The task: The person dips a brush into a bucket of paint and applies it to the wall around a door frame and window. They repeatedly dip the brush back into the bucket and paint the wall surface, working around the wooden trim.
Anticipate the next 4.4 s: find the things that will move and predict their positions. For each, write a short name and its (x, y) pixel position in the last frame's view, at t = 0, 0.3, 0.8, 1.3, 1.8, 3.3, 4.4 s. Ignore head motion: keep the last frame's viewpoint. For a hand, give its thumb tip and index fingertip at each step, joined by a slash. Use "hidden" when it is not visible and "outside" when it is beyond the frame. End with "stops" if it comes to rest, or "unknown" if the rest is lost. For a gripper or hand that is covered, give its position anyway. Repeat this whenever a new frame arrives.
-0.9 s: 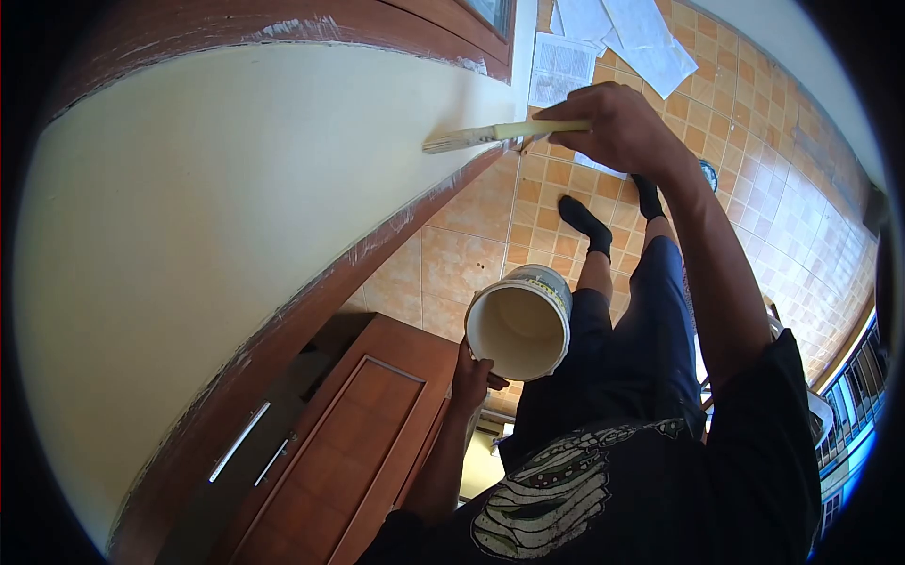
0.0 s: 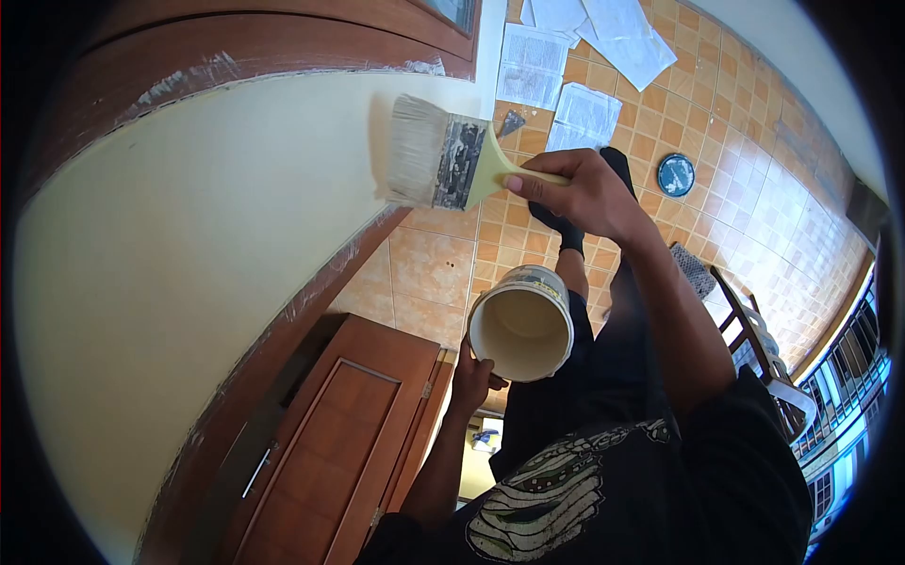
wide paintbrush with pale yellow handle: (475, 162) (462, 135) (458, 165) (463, 138) (464, 139) (475, 143) hidden
white paint bucket: (520, 325) (514, 299) (535, 328) (529, 327) (537, 325) (540, 313) (452, 389)
left hand: (492, 361)/(479, 333) (485, 339)/(469, 313) (508, 366)/(494, 342) (507, 368)/(492, 345) (515, 367)/(500, 344) (519, 356)/(502, 333) (449, 432)/(425, 411)
right hand: (504, 188)/(516, 188) (480, 145)/(490, 135) (484, 192)/(477, 166) (499, 139)/(490, 128) (499, 140)/(487, 129) (492, 153)/(500, 157) unknown

